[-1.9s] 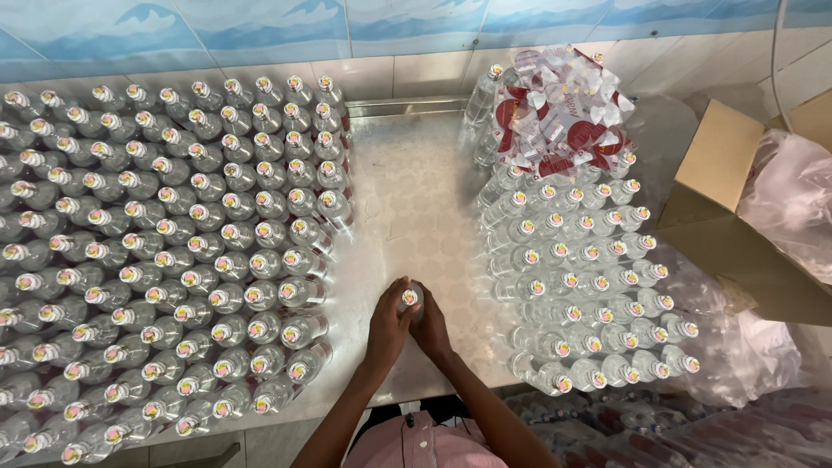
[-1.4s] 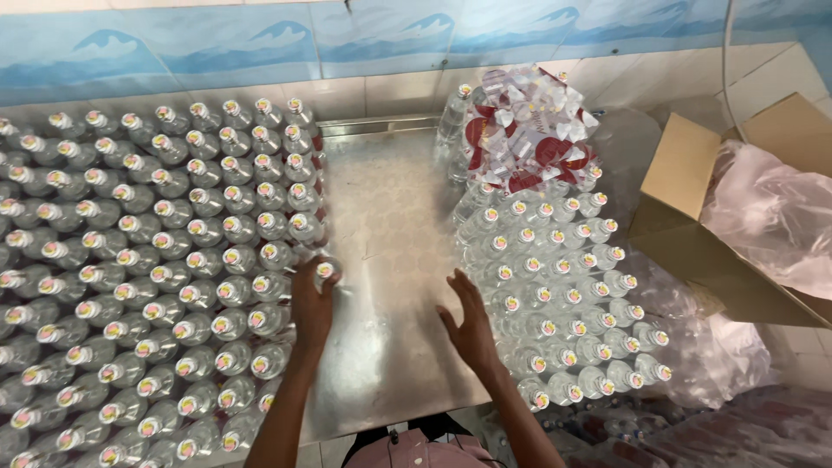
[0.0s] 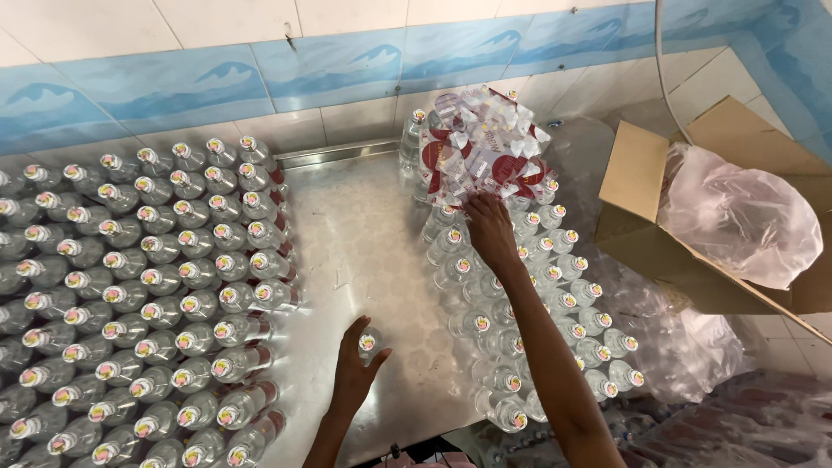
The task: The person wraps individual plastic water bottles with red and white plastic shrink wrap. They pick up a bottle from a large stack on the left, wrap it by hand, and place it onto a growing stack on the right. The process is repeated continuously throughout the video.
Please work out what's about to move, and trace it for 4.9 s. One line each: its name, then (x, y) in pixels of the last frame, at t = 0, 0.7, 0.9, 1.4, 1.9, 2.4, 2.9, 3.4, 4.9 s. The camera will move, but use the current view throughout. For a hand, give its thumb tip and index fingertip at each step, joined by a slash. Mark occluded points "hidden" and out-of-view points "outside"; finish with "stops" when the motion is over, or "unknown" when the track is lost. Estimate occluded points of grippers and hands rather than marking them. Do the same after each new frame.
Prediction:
red and white shrink sleeve label: hidden (402, 297) (377, 328) (358, 394) (356, 398) (352, 345) (361, 335) (360, 337) (369, 348)
left hand: (389, 350)/(368, 318) (362, 349)/(338, 298) (380, 356)/(361, 316) (331, 391)/(330, 365) (350, 405)/(343, 383) (354, 340)/(341, 337) (357, 339)/(350, 340) (350, 348)/(340, 350) (369, 362)/(353, 333)
right hand: (472, 221)/(463, 205) (431, 283)/(433, 274) (406, 311)/(409, 303) (367, 394)/(365, 360) (367, 388)/(368, 362) (365, 355)/(385, 320) (373, 334)/(376, 317) (378, 341)/(379, 328) (375, 361)/(382, 331)

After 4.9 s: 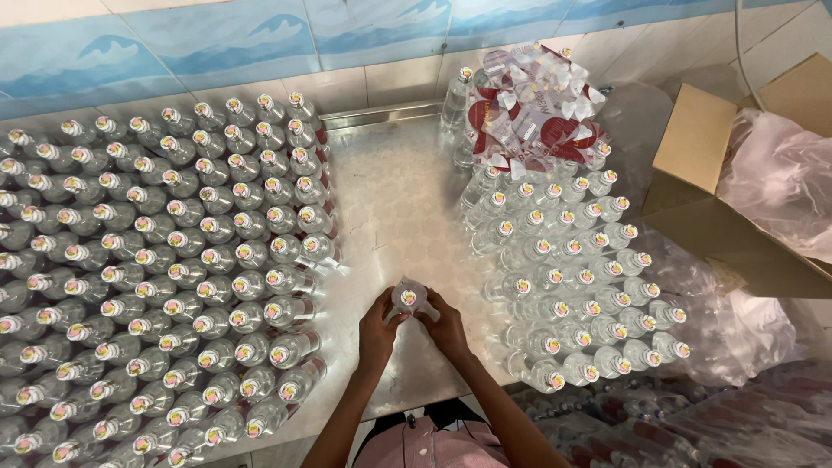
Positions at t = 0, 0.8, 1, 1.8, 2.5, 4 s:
clear water bottle with white cap: (410, 300) (410, 298) (410, 299) (340, 279) (316, 279) (316, 279)
clear water bottle with white cap: (494, 234) (494, 234) (494, 234) (494, 234) (459, 262) (442, 287)
left hand: (409, 314)/(394, 287) (416, 305)/(408, 283) (419, 305)/(409, 283) (348, 284)/(334, 265) (380, 237)/(374, 222) (438, 239)/(414, 209)
right hand: (414, 315)/(421, 287) (401, 316)/(416, 281) (401, 316)/(415, 281) (500, 259)/(507, 237) (452, 268)/(459, 258) (461, 265)/(480, 243)

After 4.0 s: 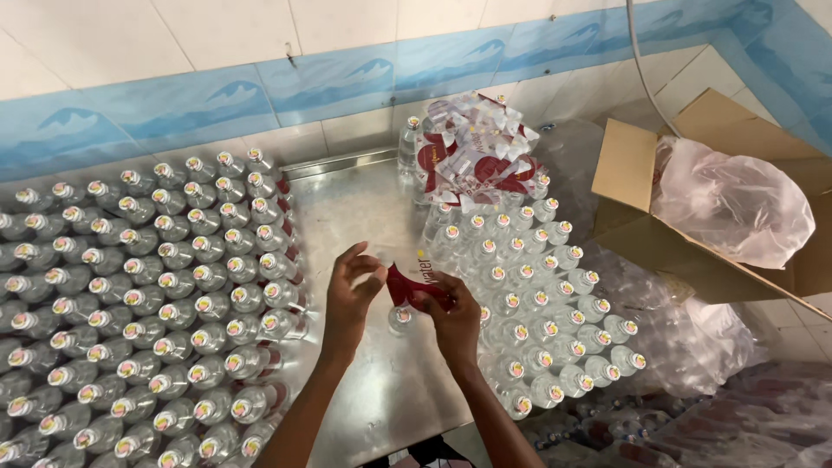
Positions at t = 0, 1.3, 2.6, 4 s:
red and white shrink sleeve label: (415, 283) (397, 304) (404, 325) hidden
left hand: (387, 273)/(365, 248) (409, 317)/(388, 291) (409, 333)/(390, 300) (411, 322)/(402, 303)
right hand: (413, 296)/(430, 274) (410, 310)/(414, 294) (411, 342)/(426, 310) (395, 334)/(407, 303)

